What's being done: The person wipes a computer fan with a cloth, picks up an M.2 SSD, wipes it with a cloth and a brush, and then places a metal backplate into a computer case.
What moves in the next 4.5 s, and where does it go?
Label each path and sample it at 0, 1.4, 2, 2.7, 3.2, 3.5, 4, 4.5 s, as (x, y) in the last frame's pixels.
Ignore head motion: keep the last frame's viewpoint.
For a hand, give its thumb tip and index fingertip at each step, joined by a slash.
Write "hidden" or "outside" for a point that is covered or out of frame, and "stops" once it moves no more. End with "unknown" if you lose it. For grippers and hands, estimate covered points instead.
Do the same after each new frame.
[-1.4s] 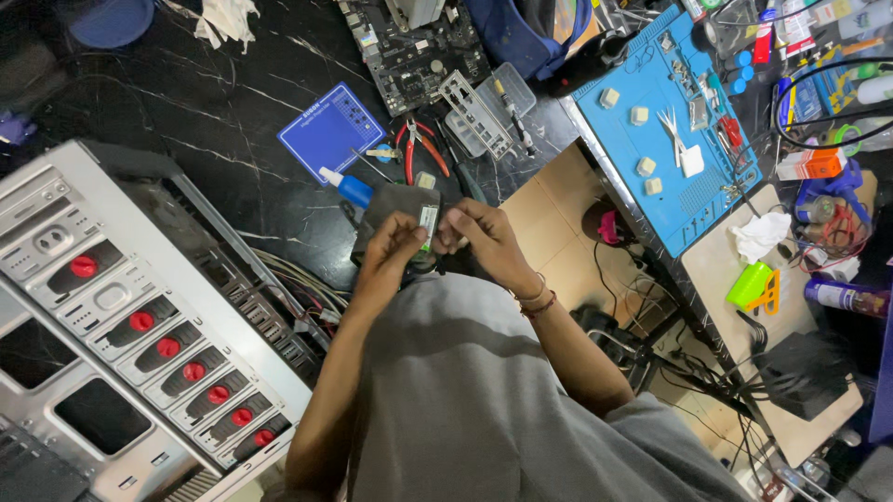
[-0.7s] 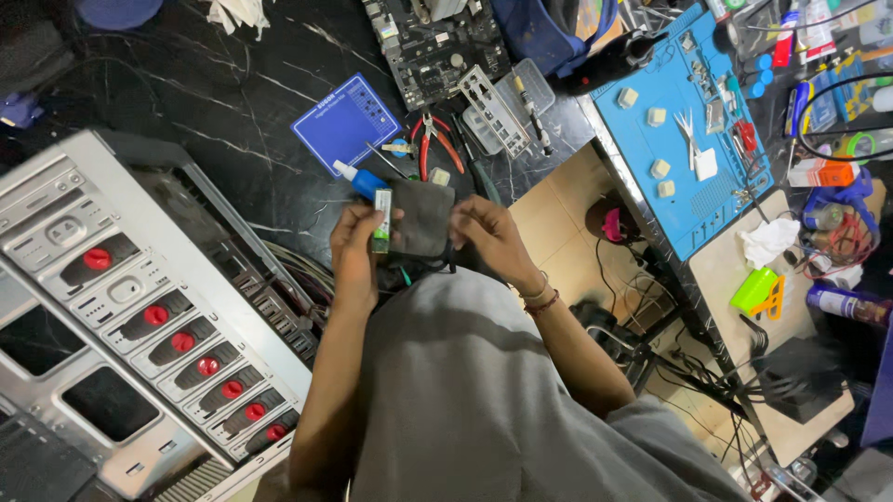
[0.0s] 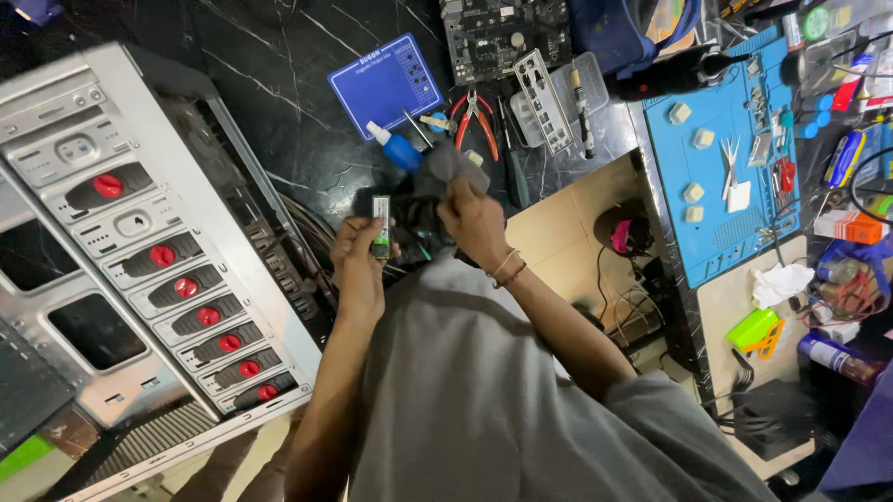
green M.2 SSD: (380, 227) (511, 221) (619, 260) (687, 286) (703, 306) (686, 296) (716, 323) (723, 319)
teal and black toothbrush: (424, 251) (574, 253) (671, 309) (711, 345) (740, 335) (756, 342) (760, 352) (788, 341)
left hand: (377, 222)/(374, 225) (500, 229)/(509, 204) (607, 266)/(617, 242) (691, 290)/(687, 268) (705, 310)/(705, 288) (687, 296)/(696, 281) (732, 303)/(734, 320) (740, 305)/(739, 319)
right hand: (448, 196)/(451, 198) (575, 267)/(568, 256) (679, 322)/(672, 308) (714, 357)/(710, 346) (738, 350)/(739, 339) (746, 358)/(748, 346) (753, 367)/(754, 355) (778, 361)/(777, 347)

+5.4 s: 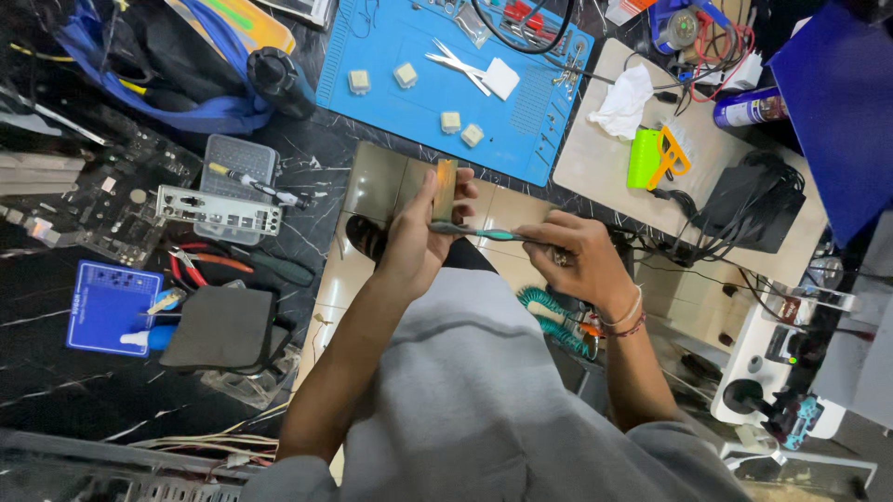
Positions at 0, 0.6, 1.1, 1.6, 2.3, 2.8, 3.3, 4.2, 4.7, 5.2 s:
green M.2 SSD: (444, 192) (453, 160) (465, 160) (470, 152) (459, 161) (456, 167) (441, 157) (429, 138) (431, 123) (430, 123)
teal and black toothbrush: (498, 234) (533, 201) (542, 193) (559, 176) (552, 159) (527, 173) (497, 151) (491, 136) stops
left hand: (431, 173)/(470, 173) (435, 138)/(474, 134) (451, 138)/(475, 135) (463, 138)/(468, 136) (451, 150)/(453, 150) (454, 158)/(439, 155) (441, 159)/(432, 158) (437, 147)/(428, 150) (449, 151)/(442, 138) (506, 149)/(502, 123)
right hand: (528, 243)/(515, 237) (567, 211)/(553, 204) (567, 202)/(558, 194) (587, 184)/(575, 175) (575, 175)/(565, 167) (547, 183)/(535, 183) (513, 167)/(507, 162) (504, 153)/(503, 149) (501, 151)/(498, 144) (501, 149)/(487, 143)

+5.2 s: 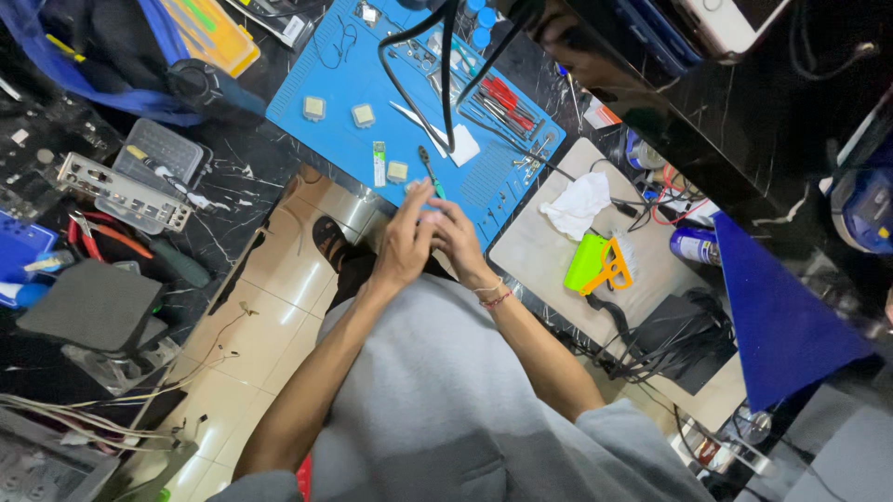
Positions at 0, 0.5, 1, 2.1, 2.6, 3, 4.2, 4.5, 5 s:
metal I/O backplate: (124, 192) (124, 192) (124, 192) (99, 188) (86, 243) (70, 285) outside outside outside
left hand: (431, 215)/(437, 188) (414, 255)/(413, 215) (205, 285)/(212, 305) (78, 239)/(83, 224) (72, 255)/(75, 259) (33, 308)/(44, 303) outside outside outside
right hand: (433, 212)/(429, 200) (451, 214)/(373, 225) (183, 294)/(185, 323) (109, 212)/(111, 180) (97, 250)/(92, 251) (129, 295)/(120, 271) (13, 490)/(4, 472) outside outside

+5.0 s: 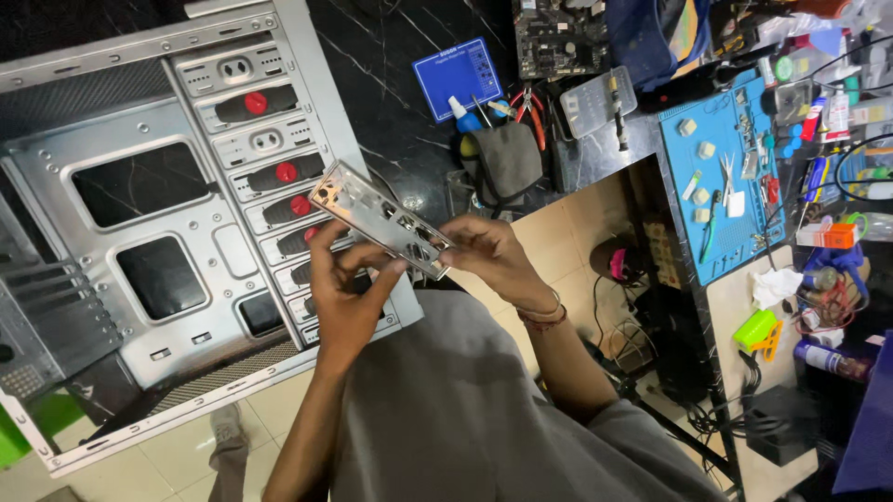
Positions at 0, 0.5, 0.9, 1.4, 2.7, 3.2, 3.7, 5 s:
metal I/O backplate: (384, 219) (420, 212) (428, 205) (485, 168) (576, 74) (579, 77) (481, 72) (35, 215)
left hand: (401, 266)/(349, 219) (377, 221)/(337, 178) (388, 224)/(377, 218) (453, 219)/(441, 203) (520, 156)/(518, 107) (524, 159)/(522, 111) (461, 160)/(450, 118) (91, 281)/(66, 239)
right hand: (439, 257)/(433, 238) (477, 211)/(467, 185) (499, 209)/(498, 162) (507, 184)/(539, 104) (554, 170)/(558, 128) (553, 173)/(561, 130) (492, 158)/(487, 118) (122, 220)/(124, 218)

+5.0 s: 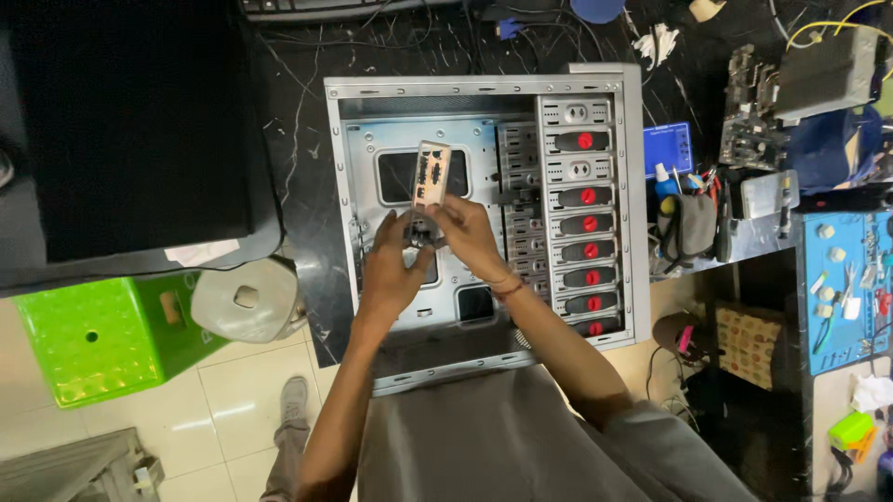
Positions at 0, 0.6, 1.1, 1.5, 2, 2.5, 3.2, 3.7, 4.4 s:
metal I/O backplate: (428, 191) (353, 179) (331, 178) (329, 167) (326, 165) (334, 167) (345, 153) (345, 158) (341, 173)
left hand: (425, 249)/(409, 212) (352, 180)/(311, 148) (317, 156)/(317, 168) (325, 185)/(289, 167) (301, 197)/(304, 175) (295, 146)/(298, 142) (346, 158)/(323, 103) (344, 160)/(327, 105) (350, 168)/(333, 170)
right hand: (431, 207)/(424, 205) (357, 195)/(350, 179) (333, 197)/(332, 169) (331, 193)/(329, 151) (325, 181)/(325, 144) (329, 171)/(328, 132) (331, 165)/(337, 126) (332, 167)/(334, 130) (339, 215)/(336, 209)

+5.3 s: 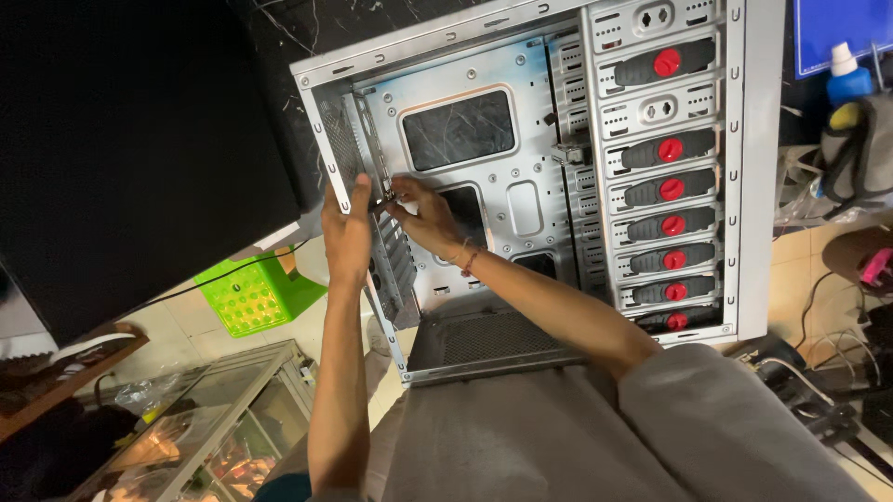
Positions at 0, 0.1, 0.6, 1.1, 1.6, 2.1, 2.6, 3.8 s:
left hand: (367, 164)/(340, 166) (367, 164)/(340, 165) (367, 173)/(364, 183) (378, 177)/(369, 188) (374, 174)/(367, 185) stops
right hand: (387, 204)/(389, 182) (386, 201)/(392, 175) (373, 163)/(383, 148) (365, 144)/(380, 138) (367, 143)/(385, 140) (360, 122)/(364, 98) (356, 130)/(366, 104) (354, 119)/(359, 97)

